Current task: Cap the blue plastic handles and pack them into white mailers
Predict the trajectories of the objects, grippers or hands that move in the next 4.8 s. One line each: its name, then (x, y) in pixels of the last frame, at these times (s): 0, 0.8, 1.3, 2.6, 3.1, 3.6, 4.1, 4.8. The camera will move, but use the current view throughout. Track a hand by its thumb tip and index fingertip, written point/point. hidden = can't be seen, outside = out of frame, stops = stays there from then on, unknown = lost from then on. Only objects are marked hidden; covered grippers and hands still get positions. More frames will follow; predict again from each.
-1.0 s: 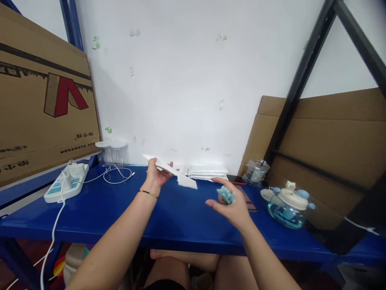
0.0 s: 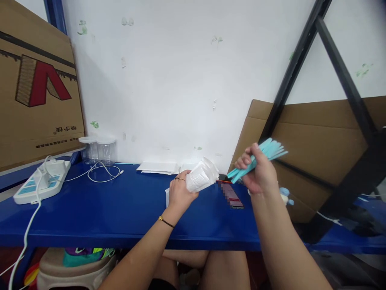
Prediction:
white bubble mailer: (194, 180) (200, 182) (195, 182) (200, 196) (200, 159) (200, 165) stops
bunch of blue plastic handles: (258, 160) (220, 155) (205, 162) hidden hidden hidden hidden hidden
white bubble mailer: (159, 167) (159, 167) (159, 167) (159, 167) (159, 167) (159, 167) (171, 162) (183, 174)
left hand: (195, 189)/(190, 173) (201, 191)/(191, 180) (201, 190)/(190, 179) (197, 206)/(199, 191) (180, 157)/(179, 152) (163, 175)/(161, 163) (167, 162)/(167, 161) (186, 182)/(190, 173)
right hand: (251, 144)/(247, 154) (220, 138)/(215, 146) (193, 159)/(194, 160) (212, 175)/(214, 181) (218, 155)/(217, 161) (215, 155)/(218, 154) (188, 170)/(193, 157) (212, 169)/(204, 161)

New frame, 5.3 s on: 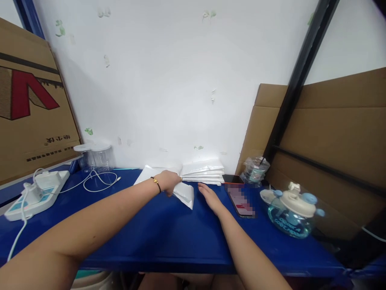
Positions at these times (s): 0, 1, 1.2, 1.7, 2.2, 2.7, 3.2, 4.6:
white bubble mailer: (169, 184) (161, 169) (159, 166) (142, 158) (129, 193) (118, 193) stops
bunch of blue plastic handles: hidden (188, 197) (187, 198) (180, 199) (184, 197) stops
left hand: (169, 198)/(178, 187) (164, 182)/(172, 176) (163, 178)/(171, 174) (141, 173)/(159, 163) (130, 206)/(141, 178) (179, 189)/(179, 189) (179, 187)/(177, 188) (181, 188)/(180, 190)
right hand: (201, 187)/(198, 183) (190, 202)/(190, 190) (190, 202)/(189, 191) (188, 203)/(187, 193) (206, 192)/(203, 186) (198, 190)/(196, 189) (194, 189)/(194, 187) (199, 191)/(200, 191)

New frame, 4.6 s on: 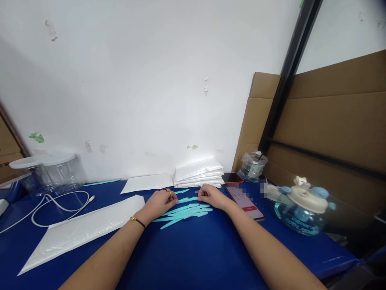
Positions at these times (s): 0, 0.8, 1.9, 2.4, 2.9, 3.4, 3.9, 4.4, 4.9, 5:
blue plastic handle: hidden hidden (190, 208) (191, 208) (181, 198) hidden hidden hidden hidden hidden
blue plastic handle: hidden hidden hidden hidden (180, 220) (187, 211) (174, 193) hidden hidden hidden
blue plastic handle: hidden hidden hidden hidden hidden hidden (194, 212) (189, 203) hidden hidden
left hand: (178, 201)/(176, 203) (175, 202)/(174, 203) (173, 202)/(172, 204) (178, 209)/(177, 210) (166, 198)/(165, 201) (181, 211)/(176, 212) (170, 194)/(168, 192) (177, 202)/(177, 207) (182, 213)/(178, 212) (182, 217)/(179, 216)
right hand: (200, 199)/(201, 199) (195, 198)/(193, 196) (197, 202)/(198, 203) (207, 210)/(207, 209) (204, 197)/(206, 198) (196, 212)/(197, 210) (204, 199)/(205, 197) (202, 203)/(202, 203) (204, 220)/(204, 213) (202, 220)/(204, 216)

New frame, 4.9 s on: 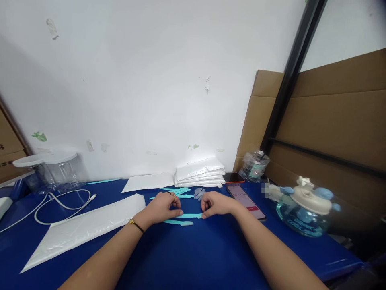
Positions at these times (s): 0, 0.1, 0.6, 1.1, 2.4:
bunch of blue plastic handles: (178, 193) (178, 193) (178, 193) (178, 193) (184, 204)
blue plastic handle: (190, 216) (190, 216) (180, 197) hidden hidden
blue plastic handle: (176, 222) (176, 222) (176, 222) (183, 219) (188, 230)
left hand: (182, 212)/(178, 211) (182, 217)/(179, 216) (169, 199)/(167, 201) (177, 222)/(174, 220) (185, 216)/(183, 195)
right hand: (204, 220)/(205, 213) (202, 220)/(204, 216) (202, 199)/(204, 198) (192, 224)/(193, 219) (196, 201)/(194, 190)

